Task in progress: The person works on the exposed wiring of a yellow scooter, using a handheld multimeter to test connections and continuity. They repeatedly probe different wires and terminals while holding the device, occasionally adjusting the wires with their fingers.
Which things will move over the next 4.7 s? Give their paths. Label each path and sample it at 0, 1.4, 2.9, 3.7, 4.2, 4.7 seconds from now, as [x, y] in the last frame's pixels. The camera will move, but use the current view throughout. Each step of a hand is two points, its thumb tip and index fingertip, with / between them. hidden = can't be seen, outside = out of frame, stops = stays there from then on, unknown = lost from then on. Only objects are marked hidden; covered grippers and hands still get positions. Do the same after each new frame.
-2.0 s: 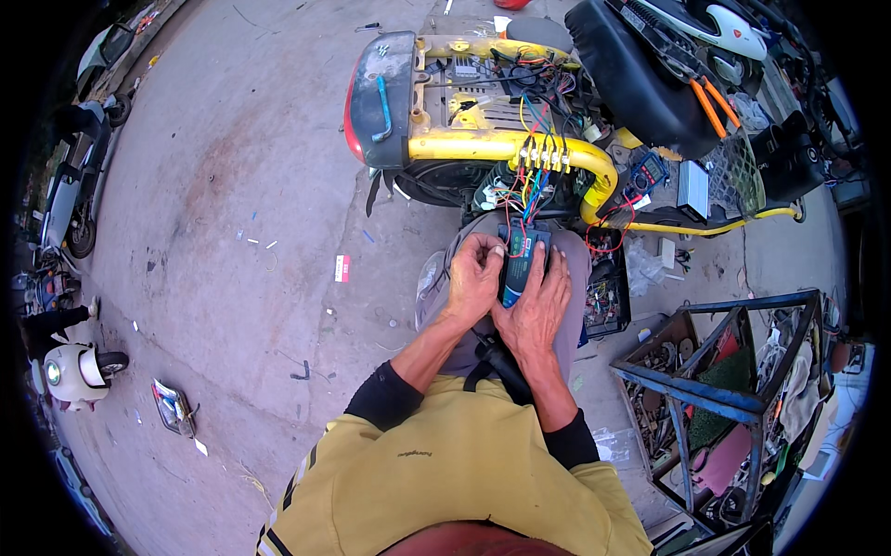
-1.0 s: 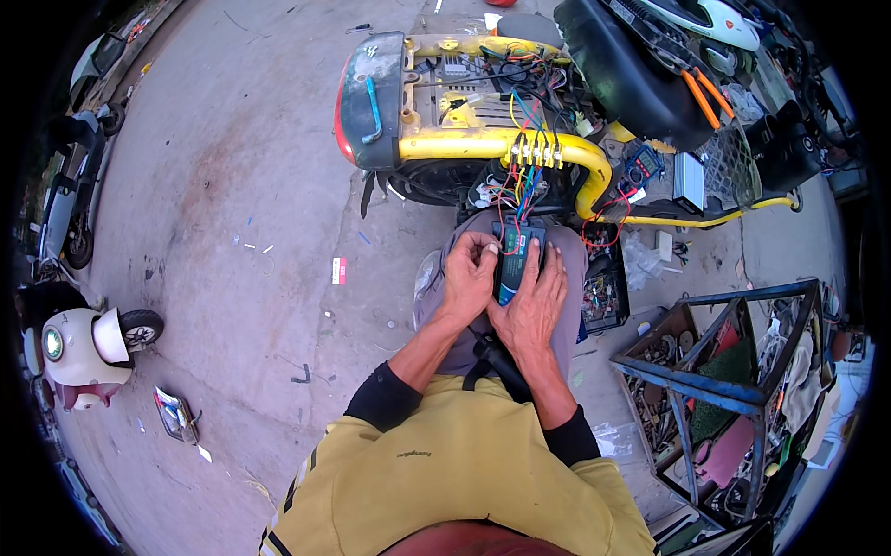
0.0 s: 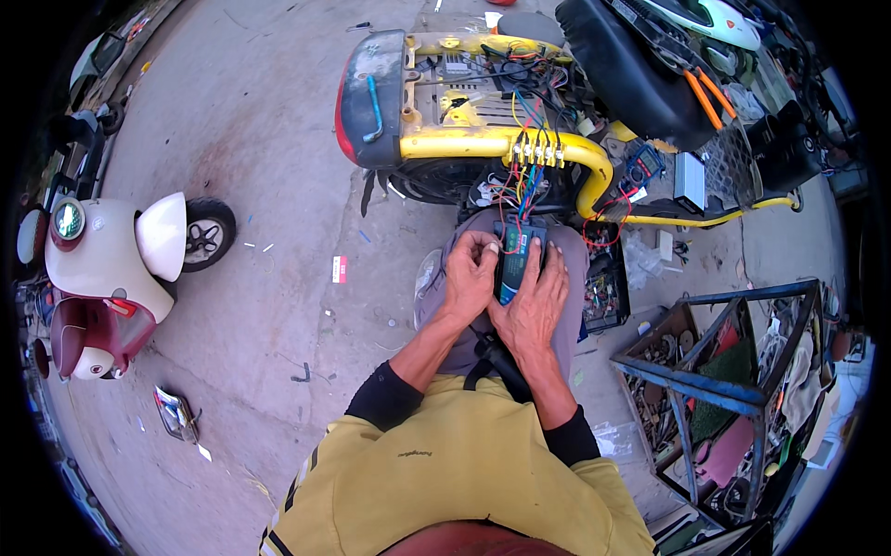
red wire with ring terminal: [512, 252] [494, 234] hidden [481, 222] stops
thin dark wire: [501, 227] [485, 218] [474, 218] [467, 210] stops
left hand: [494, 244]/[495, 243] [486, 238]/[490, 238] [464, 231]/[467, 230] [457, 225]/[456, 222] stops
right hand: [489, 288]/[539, 240] [505, 251]/[506, 237] [519, 249]/[525, 232] [539, 187]/[535, 176] [541, 180]/[531, 185] [535, 190]/[542, 177]

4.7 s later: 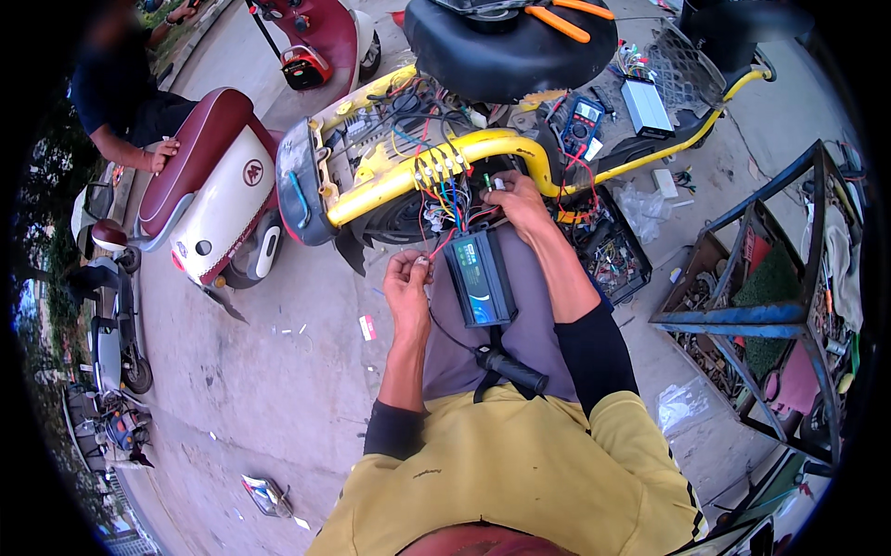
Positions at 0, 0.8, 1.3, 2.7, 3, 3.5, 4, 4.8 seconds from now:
red wire with ring terminal: [440, 247] [430, 263] [437, 264] [449, 258] [443, 255] [447, 252] [451, 257] [464, 257]
thin dark wire: [423, 242] [426, 243] [428, 250] [428, 254] [424, 251] [427, 250] [430, 252] [450, 248]
left hand: [422, 259]/[419, 255] [424, 268]/[424, 256] [430, 270]/[430, 262] [425, 271]/[416, 264] [419, 270]/[410, 264] [420, 268]/[410, 263] [430, 270]/[419, 266] [451, 272]/[437, 266]
right hand: [482, 195]/[489, 179] [444, 266]/[435, 250] [450, 266]/[444, 258] [461, 213]/[468, 200] [473, 203]/[482, 192] [476, 221]/[486, 209] [480, 218]/[488, 213] [489, 223]/[495, 215]

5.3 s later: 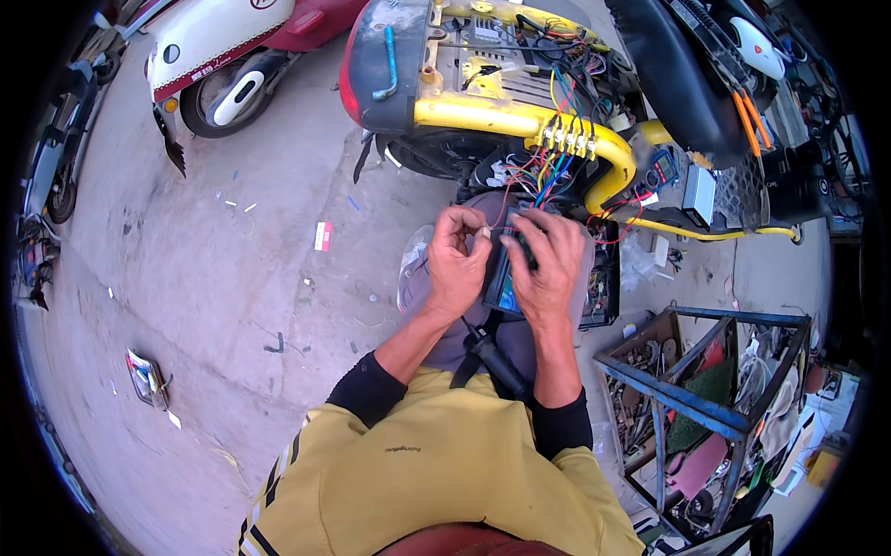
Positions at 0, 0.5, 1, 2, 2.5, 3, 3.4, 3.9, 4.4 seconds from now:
blue and black controller box: [504, 274] [504, 274] [504, 274] [504, 274] [504, 274] [525, 262] stops
red wire with ring terminal: [500, 229] [497, 230] [500, 230] [500, 227] [501, 230] [526, 225] stops
thin dark wire: [500, 213] [506, 203] [510, 210] [508, 207] [512, 208] [518, 204] [517, 204] [518, 207] [519, 211]
left hand: [486, 232]/[477, 222] [488, 235]/[479, 224] [489, 234]/[484, 220] [490, 231]/[487, 223] [490, 229]/[486, 222] [502, 225]/[502, 221] [503, 226]/[501, 225] [505, 230]/[503, 231] [506, 233]/[504, 232]
right hand: [511, 239]/[520, 221] [502, 237]/[506, 222] [509, 232]/[509, 225] [507, 233]/[511, 225] [508, 237]/[511, 229] [557, 238]/[578, 219] [557, 233]/[570, 218] [557, 236]/[570, 220] [548, 238]/[566, 219]

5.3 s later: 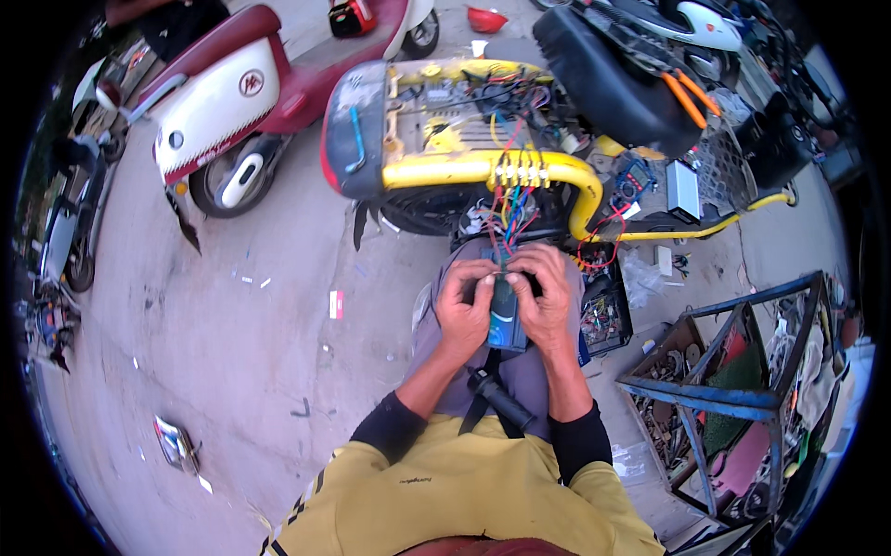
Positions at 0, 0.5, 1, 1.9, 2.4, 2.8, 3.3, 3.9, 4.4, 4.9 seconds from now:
red wire with ring terminal: [503, 270] [509, 251] [512, 254] [519, 245] [504, 239] [503, 238] [504, 239] [501, 240] stops
thin dark wire: [494, 252] [491, 235] [474, 235] [480, 232] [476, 236] [480, 234] [485, 232] [488, 231] stops
left hand: [487, 276]/[486, 273] [478, 270]/[473, 267] [458, 250]/[456, 242] [473, 254]/[475, 247] [473, 251]/[473, 244] [477, 249]/[477, 242] [480, 250]/[482, 242] [484, 249]/[486, 240] [489, 250]/[492, 250] [492, 250]/[490, 252]
right hand: [509, 276]/[515, 267] [514, 270]/[518, 263] [520, 267]/[522, 261] [533, 259]/[530, 254] [509, 248]/[509, 246] [509, 248]/[509, 246] [512, 247]/[510, 246] [508, 248]/[509, 246] [501, 254]/[506, 248] [501, 255]/[506, 249]

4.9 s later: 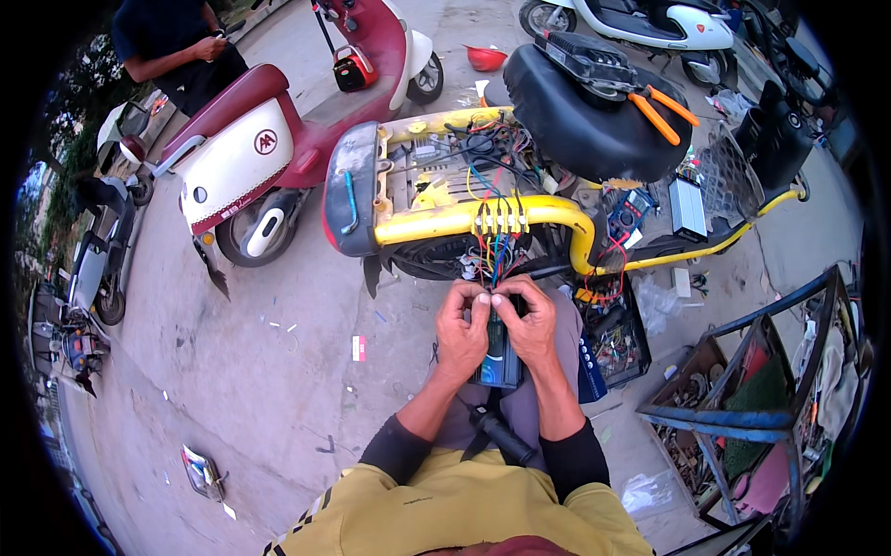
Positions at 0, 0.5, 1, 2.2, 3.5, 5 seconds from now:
left hand: [484, 295]/[483, 297] [488, 295]/[485, 296] [489, 294]/[487, 297] [494, 300]/[493, 293] [501, 304]/[499, 296] [488, 296]/[485, 289]
right hand: [494, 299]/[499, 293] [498, 298]/[502, 292] [500, 296]/[503, 290] [507, 294]/[510, 292] [514, 292]/[515, 288] [503, 292]/[504, 288]

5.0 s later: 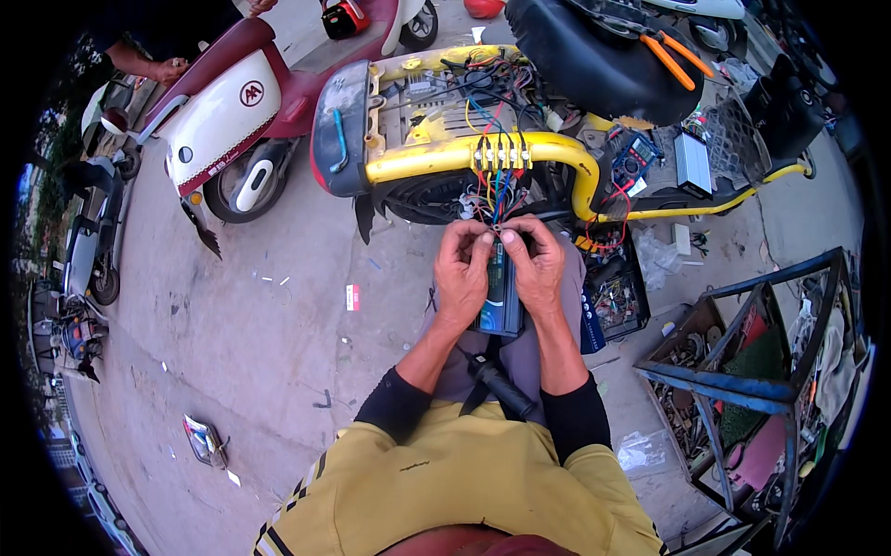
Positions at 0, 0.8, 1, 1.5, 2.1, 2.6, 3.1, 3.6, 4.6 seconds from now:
left hand: [488, 237]/[484, 229] [494, 238]/[493, 229] [497, 239]/[496, 230] [498, 239]/[498, 231] [498, 238]/[495, 230] [500, 242]/[498, 234] stops

